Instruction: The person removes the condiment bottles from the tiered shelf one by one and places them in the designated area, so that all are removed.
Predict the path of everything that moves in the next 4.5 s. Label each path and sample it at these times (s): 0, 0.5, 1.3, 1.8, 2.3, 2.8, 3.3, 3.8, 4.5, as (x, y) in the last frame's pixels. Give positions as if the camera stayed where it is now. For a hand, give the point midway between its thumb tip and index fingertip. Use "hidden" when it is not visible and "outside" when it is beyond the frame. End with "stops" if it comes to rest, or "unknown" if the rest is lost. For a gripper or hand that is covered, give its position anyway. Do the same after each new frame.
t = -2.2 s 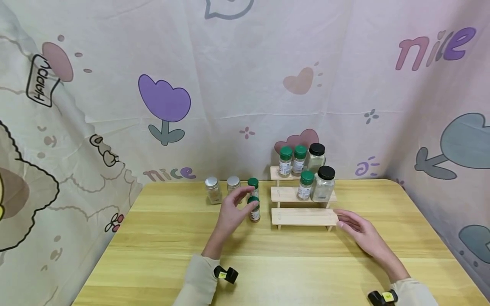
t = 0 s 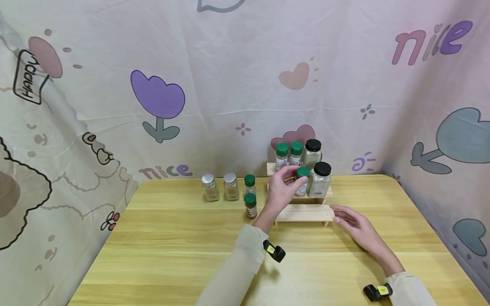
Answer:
green-capped spice bottle: (302, 182) (300, 183) (294, 190) (285, 194) (271, 197) (253, 197) (236, 198) (226, 198) (230, 207)
left hand: (300, 174) (299, 175) (292, 182) (281, 186) (267, 189) (246, 190) (227, 190) (217, 191) (221, 200)

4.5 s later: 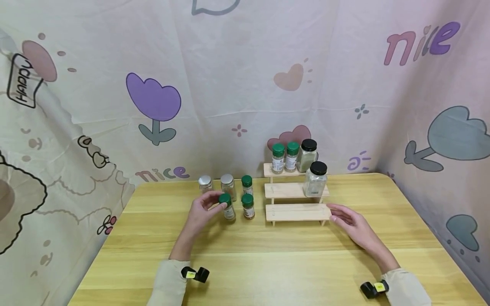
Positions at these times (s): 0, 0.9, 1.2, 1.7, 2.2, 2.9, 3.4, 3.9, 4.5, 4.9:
left hand: (218, 201) (219, 203) (219, 201) (225, 194) (250, 197) (285, 188) (296, 180) (307, 173) (312, 172) (315, 171)

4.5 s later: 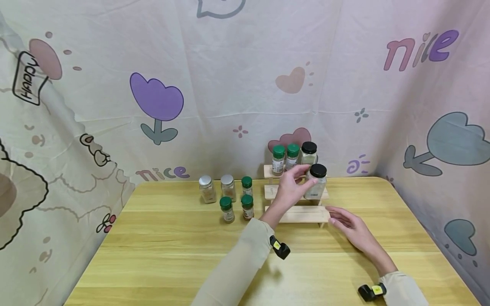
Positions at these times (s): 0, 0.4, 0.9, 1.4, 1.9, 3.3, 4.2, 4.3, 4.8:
black-capped square spice jar: (315, 182) (315, 182) (316, 182) (314, 185) (309, 189) (275, 203) (240, 202) (236, 202) (217, 202)
left hand: (311, 174) (315, 173) (315, 173) (314, 177) (309, 180) (272, 194) (232, 195) (227, 195) (207, 195)

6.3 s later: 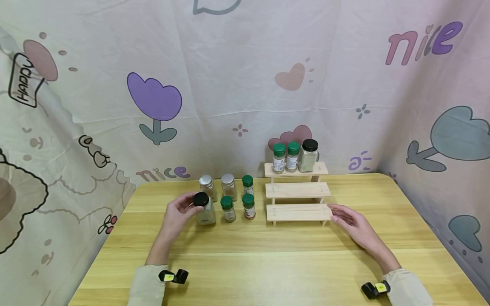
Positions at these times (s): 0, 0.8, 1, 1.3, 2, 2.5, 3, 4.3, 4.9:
left hand: (194, 203) (196, 205) (195, 205) (194, 203) (195, 192) (219, 189) (235, 183) (265, 156) (275, 149)

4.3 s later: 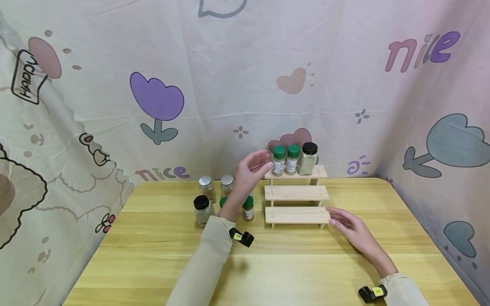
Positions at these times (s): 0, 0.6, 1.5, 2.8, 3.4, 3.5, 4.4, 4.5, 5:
green-capped spice bottle: (279, 161) (279, 161) (277, 162) (268, 190) (257, 202) (256, 204) (251, 224) (250, 225) (250, 231)
left hand: (265, 158) (275, 151) (274, 153) (264, 180) (252, 194) (250, 196) (245, 218) (245, 219) (245, 225)

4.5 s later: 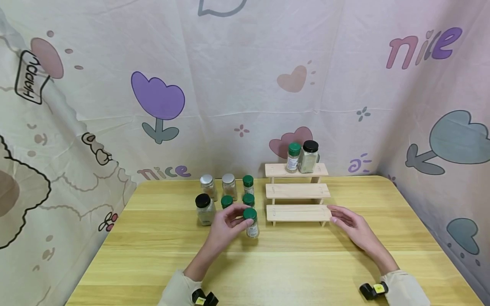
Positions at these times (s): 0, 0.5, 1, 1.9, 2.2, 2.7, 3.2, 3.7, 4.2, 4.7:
left hand: (246, 218) (246, 223) (247, 227) (248, 225) (247, 221) (248, 205) (258, 184) (275, 165) (284, 154) (287, 149)

